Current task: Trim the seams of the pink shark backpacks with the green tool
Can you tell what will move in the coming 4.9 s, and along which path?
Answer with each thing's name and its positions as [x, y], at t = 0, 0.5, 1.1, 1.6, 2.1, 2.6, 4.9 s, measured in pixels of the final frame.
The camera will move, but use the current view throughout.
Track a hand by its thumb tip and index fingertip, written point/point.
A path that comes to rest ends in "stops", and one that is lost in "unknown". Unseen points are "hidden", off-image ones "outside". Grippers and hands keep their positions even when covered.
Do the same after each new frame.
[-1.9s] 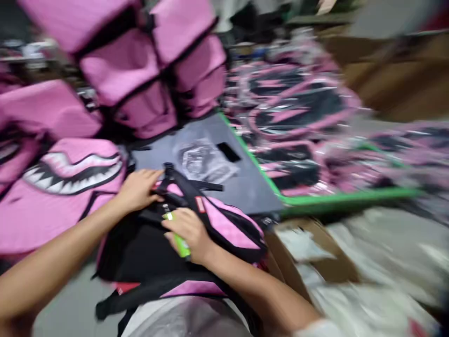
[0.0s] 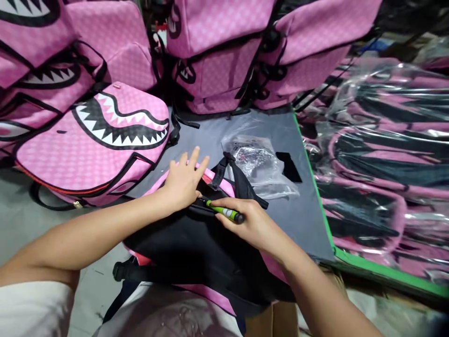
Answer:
green pen-shaped tool: [224, 212] [217, 208] [218, 207] [217, 207] [216, 209] [219, 209] [205, 212]
pink shark backpack with black back: [203, 248] [199, 243] [198, 244] [203, 242] [203, 242] [201, 242] [229, 222]
left hand: [201, 192]/[208, 156] [196, 191]/[206, 157] [195, 190]/[205, 158] [194, 189]/[204, 158] stops
right hand: [218, 213]/[209, 205] [213, 211]/[202, 203] [211, 208]/[201, 201] [206, 206]/[202, 200] [207, 207]/[200, 202] [212, 209]/[200, 203] [202, 211]/[203, 210]

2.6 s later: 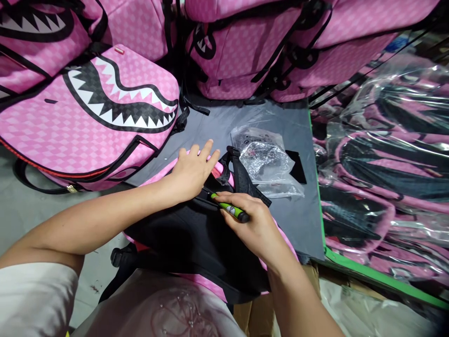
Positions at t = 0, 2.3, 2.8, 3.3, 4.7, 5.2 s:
green pen-shaped tool: [231, 209] [216, 210] [211, 211] [208, 208] [215, 213] [206, 208]
pink shark backpack with black back: [207, 240] [239, 221] [232, 222] [211, 232] [219, 251] [220, 251]
right hand: [223, 208]/[211, 199] [213, 210]/[213, 208] [208, 213]/[209, 207] [204, 210]/[209, 202] [210, 212]/[204, 204] [200, 208]/[194, 199]

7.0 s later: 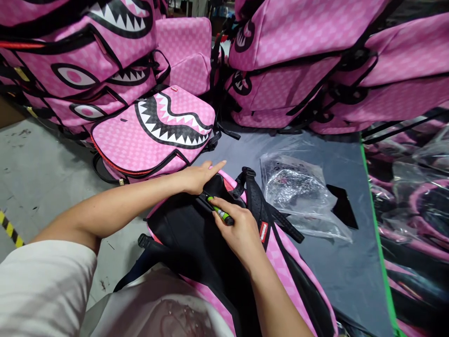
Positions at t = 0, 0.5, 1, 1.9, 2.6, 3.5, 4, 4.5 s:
green pen-shaped tool: [221, 213] [220, 210] [217, 209] [219, 210] [211, 205] hidden hidden [382, 250]
pink shark backpack with black back: [232, 259] [229, 258] [227, 257] [227, 254] [222, 247] [225, 243] [223, 246] [221, 248]
right hand: [213, 209]/[205, 199] [212, 209]/[205, 199] [212, 209]/[205, 198] [213, 207]/[207, 197] [209, 205]/[205, 195] [291, 213]/[291, 207] [282, 213]/[284, 207] [355, 235]/[340, 231]

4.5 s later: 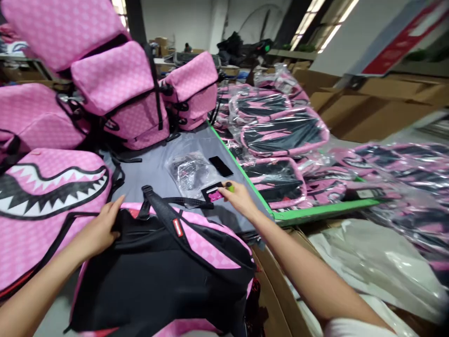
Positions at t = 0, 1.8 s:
green pen-shaped tool: [229, 188] [126, 247]
pink shark backpack with black back: [165, 271] [149, 288]
left hand: [117, 230]/[123, 197] [109, 256]/[94, 247]
right hand: [218, 189]/[215, 191] [127, 243]/[128, 245]

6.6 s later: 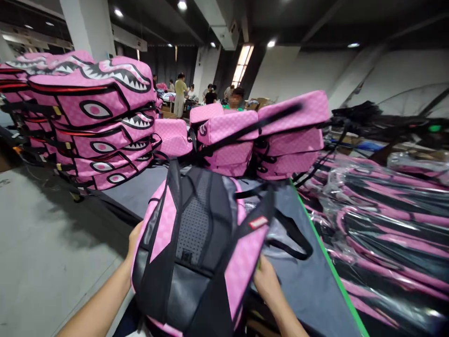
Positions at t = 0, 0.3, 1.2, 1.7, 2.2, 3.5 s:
green pen-shaped tool: hidden [233, 251] [223, 247] [252, 242] [239, 230] [228, 225]
pink shark backpack with black back: [198, 248] [189, 246] [189, 233] [190, 223] [186, 221] [186, 217]
left hand: [148, 219]/[148, 222] [159, 250]/[161, 228] [223, 230]/[215, 220] [209, 225]/[209, 212] [209, 229]/[208, 223] [210, 228]/[208, 223]
right hand: [243, 250]/[239, 243] [224, 245]/[216, 229] [221, 247]/[226, 248] [236, 232]/[235, 230] [225, 222]/[226, 229] [217, 220]/[218, 225]

